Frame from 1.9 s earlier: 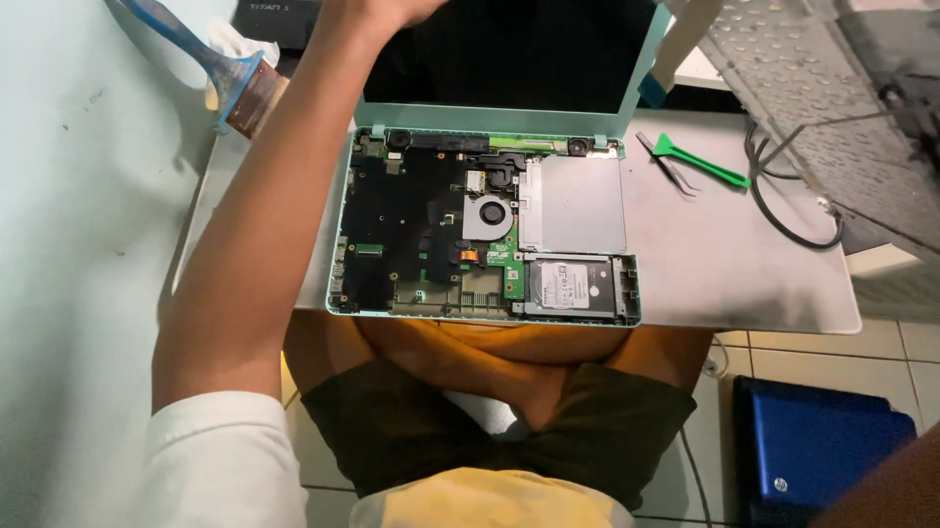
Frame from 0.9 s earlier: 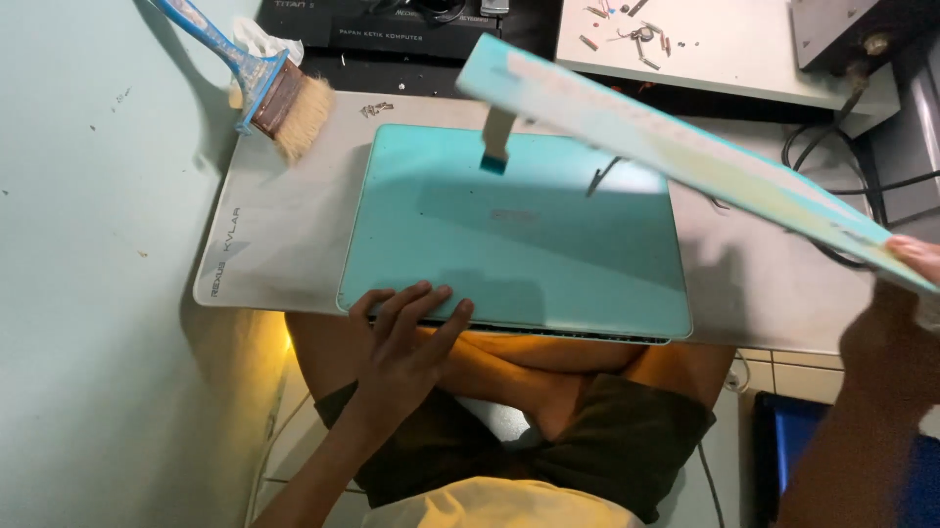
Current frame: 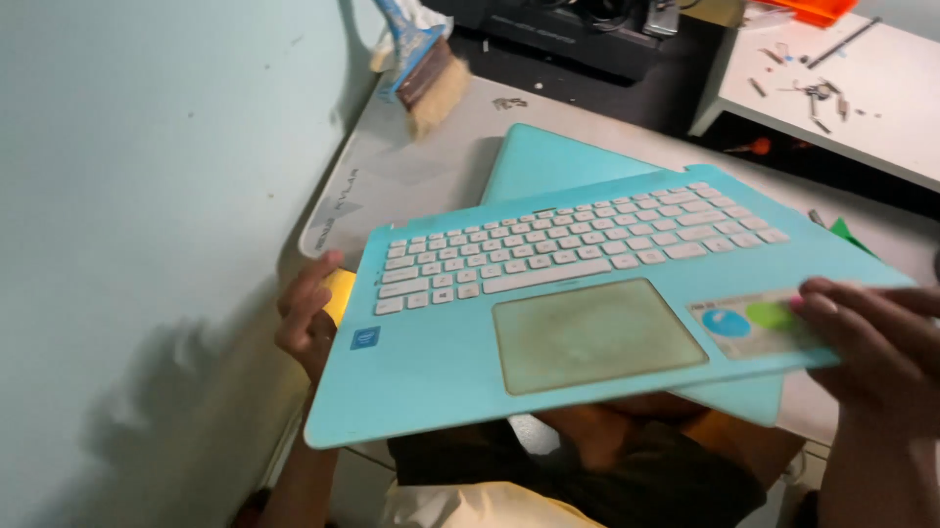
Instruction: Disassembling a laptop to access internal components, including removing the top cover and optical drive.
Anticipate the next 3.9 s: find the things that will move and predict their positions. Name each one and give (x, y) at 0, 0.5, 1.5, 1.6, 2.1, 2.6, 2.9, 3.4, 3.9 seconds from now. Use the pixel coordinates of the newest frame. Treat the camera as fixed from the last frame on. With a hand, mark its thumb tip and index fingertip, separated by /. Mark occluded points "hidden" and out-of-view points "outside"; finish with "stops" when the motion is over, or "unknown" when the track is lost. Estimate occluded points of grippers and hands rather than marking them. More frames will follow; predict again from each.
turquoise ASUS laptop: (602, 198) (602, 198) (602, 198) (602, 198) (602, 198) (602, 198) (602, 198) (671, 274) (663, 260)
keyboard top cover: (573, 301) (341, 203) (260, 175) (260, 177) (263, 152) (284, 133) (297, 121) stops
blue-handled paintbrush: (416, 56) (416, 56) (416, 56) (419, 27) outside outside outside outside outside
left hand: (376, 319)/(336, 301) (248, 328)/(205, 333) (188, 330)/(127, 351) (190, 334)/(128, 356) (215, 282)/(159, 297) unknown
right hand: (808, 345)/(802, 299) (397, 62)/outside (417, 31)/outside (414, 42)/outside outside outside outside (806, 400)/(888, 343) (616, 374)/(642, 290)

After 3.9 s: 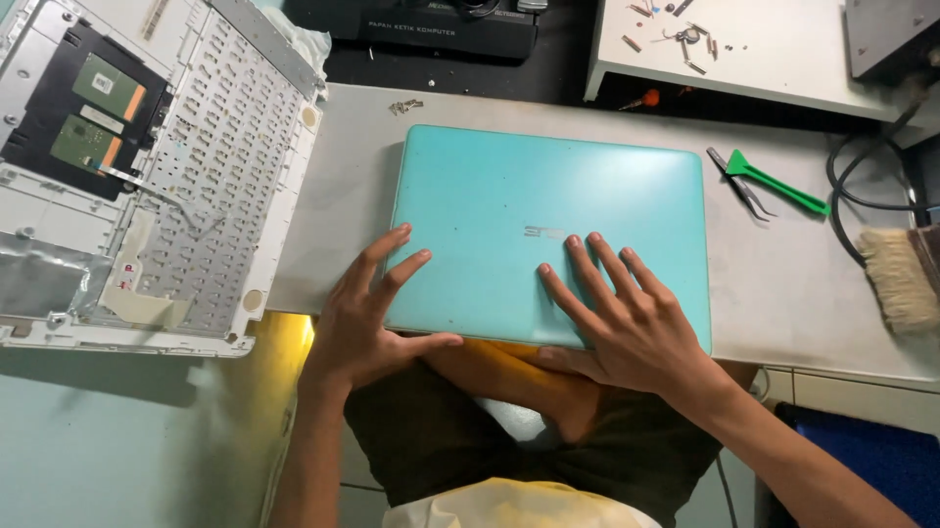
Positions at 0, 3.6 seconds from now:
turquoise ASUS laptop: (546, 238) (553, 220)
left hand: (461, 343)/(426, 254) (707, 439)/(741, 451)
right hand: (538, 355)/(542, 269) (831, 64)/(848, 140)

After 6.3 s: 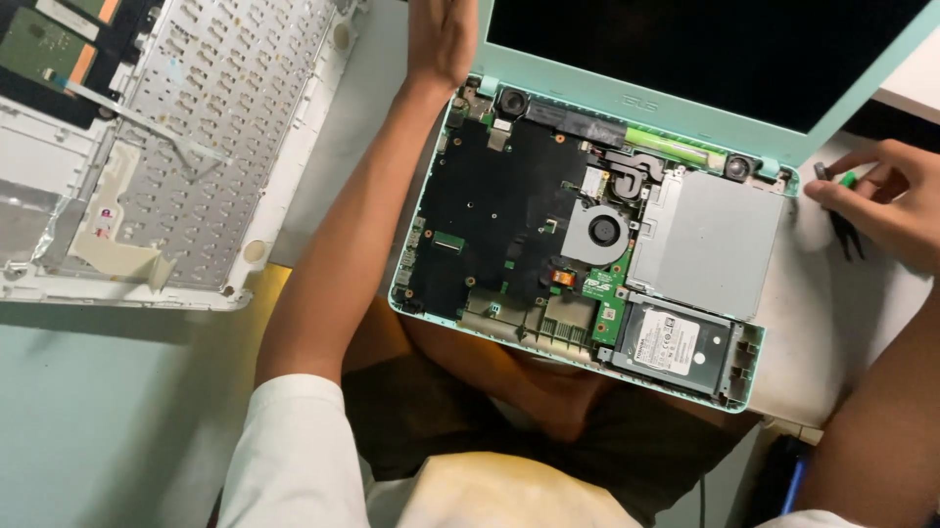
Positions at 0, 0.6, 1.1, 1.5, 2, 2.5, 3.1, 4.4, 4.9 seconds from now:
turquoise ASUS laptop: (590, 205) (576, 199) (603, 200) (607, 206) (619, 206) (603, 227) (618, 217) (610, 192) (615, 186)
orange and black screwdriver: hidden hidden hidden (773, 66) (773, 66) (773, 66) outside hidden hidden
left hand: outside/(460, 2) outside outside outside/(455, 55) outside/(460, 60) outside/(458, 67) outside/(477, 46) (560, 260)/(562, 175) (561, 264)/(569, 169)
right hand: (808, 187)/(834, 173) (859, 192)/(866, 181) outside/(930, 46) outside/(867, 172) (933, 139)/(857, 180) (820, 84)/(813, 79) outside unknown

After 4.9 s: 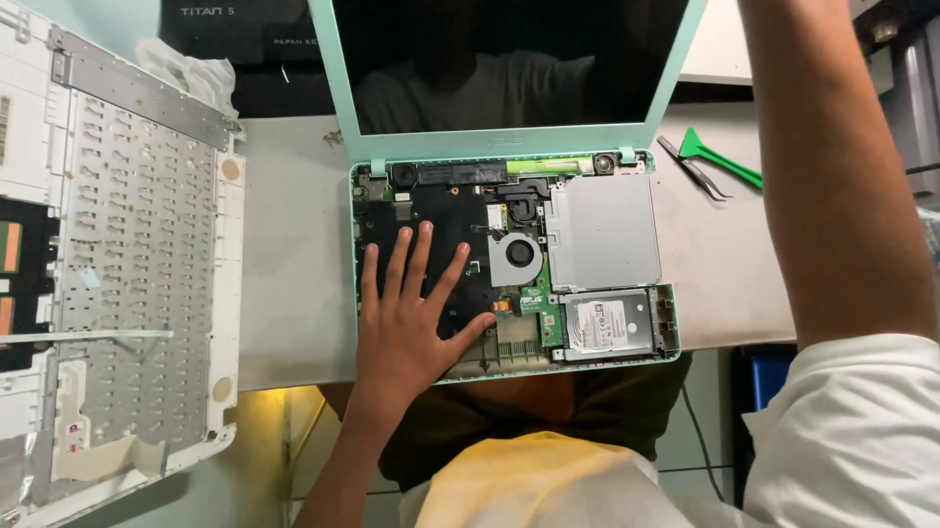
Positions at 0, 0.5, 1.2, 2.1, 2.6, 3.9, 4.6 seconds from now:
turquoise ASUS laptop: (511, 235) (524, 242) (500, 260) stops
orange and black screwdriver: hidden hidden (597, 239) (575, 239) (564, 232) (546, 228) (546, 219)
left hand: (491, 317)/(467, 241) (500, 299)/(465, 253) (519, 238)/(519, 228) (518, 236)/(516, 228) (516, 234)/(517, 226) (520, 237)/(497, 218) (525, 239)/(515, 220)

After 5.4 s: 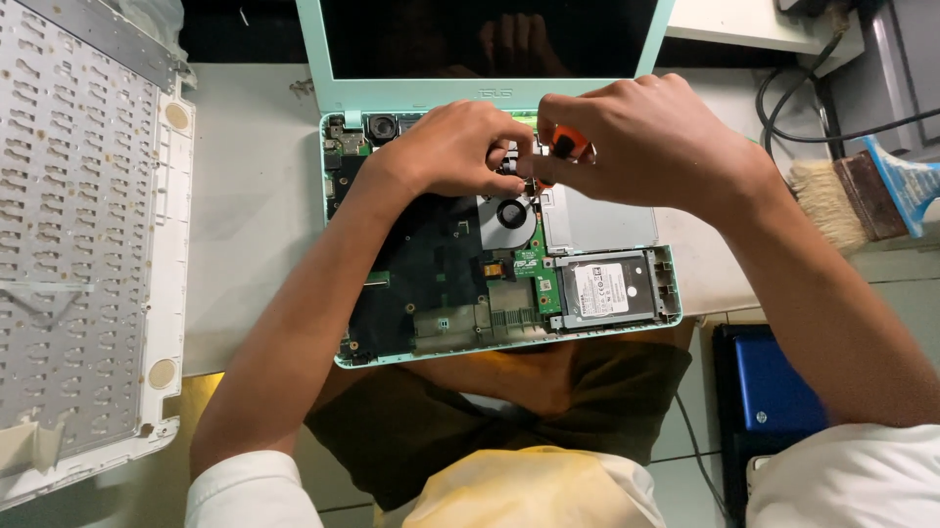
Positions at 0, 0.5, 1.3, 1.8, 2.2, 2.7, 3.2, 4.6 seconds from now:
orange and black screwdriver: (564, 150) (564, 152) (564, 151) (574, 149) (601, 116) (669, 60) (702, 106) (661, 147)
grey optical drive plate: (599, 217) (599, 217) (599, 217) (599, 217) (599, 217) (599, 217) (599, 217) (638, 175)
left hand: (520, 189)/(507, 171) (523, 191)/(514, 174) (524, 191)/(515, 173) (522, 186)/(516, 173) (538, 165)/(539, 164) (448, 68)/(449, 72) (285, 148)/(274, 148) (463, 146)/(465, 141)
right hand: (532, 161)/(567, 151) (538, 174)/(546, 144) (551, 176)/(537, 146) (568, 163)/(561, 134) (600, 122)/(597, 109) (679, 54)/(689, 42) (729, 94)/(721, 109) (620, 179)/(651, 186)

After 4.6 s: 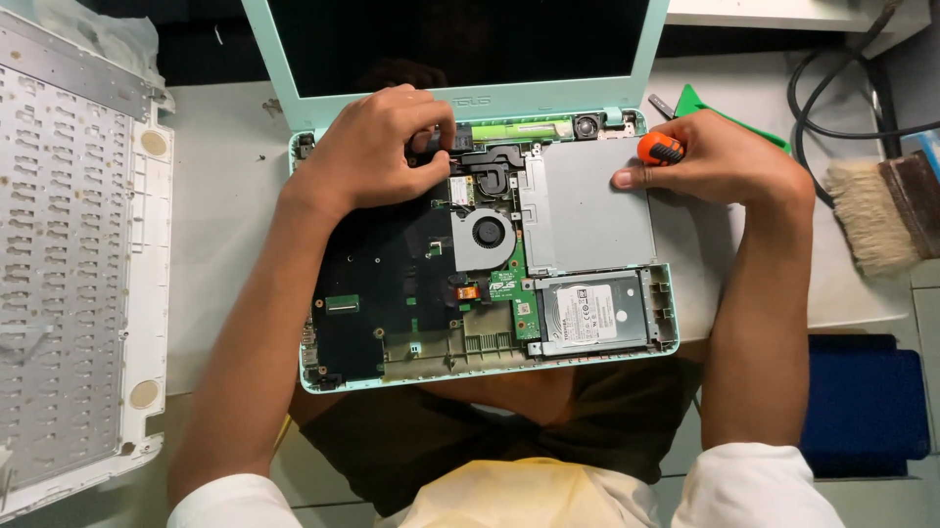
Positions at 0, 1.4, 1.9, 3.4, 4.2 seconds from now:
orange and black screwdriver: (661, 150) (729, 131) (753, 96) (648, 199) (673, 174)
grey optical drive plate: (587, 205) (615, 199) (619, 134) (551, 239) (562, 201)
left hand: (436, 156)/(437, 151) (444, 159)/(438, 151) (488, 154)/(468, 160) (505, 143)/(499, 154) (497, 123)/(485, 135)
right hand: (614, 186)/(650, 193) (685, 166)/(729, 157) (693, 101)/(723, 94) (591, 209)/(609, 222) (611, 180)/(663, 195)

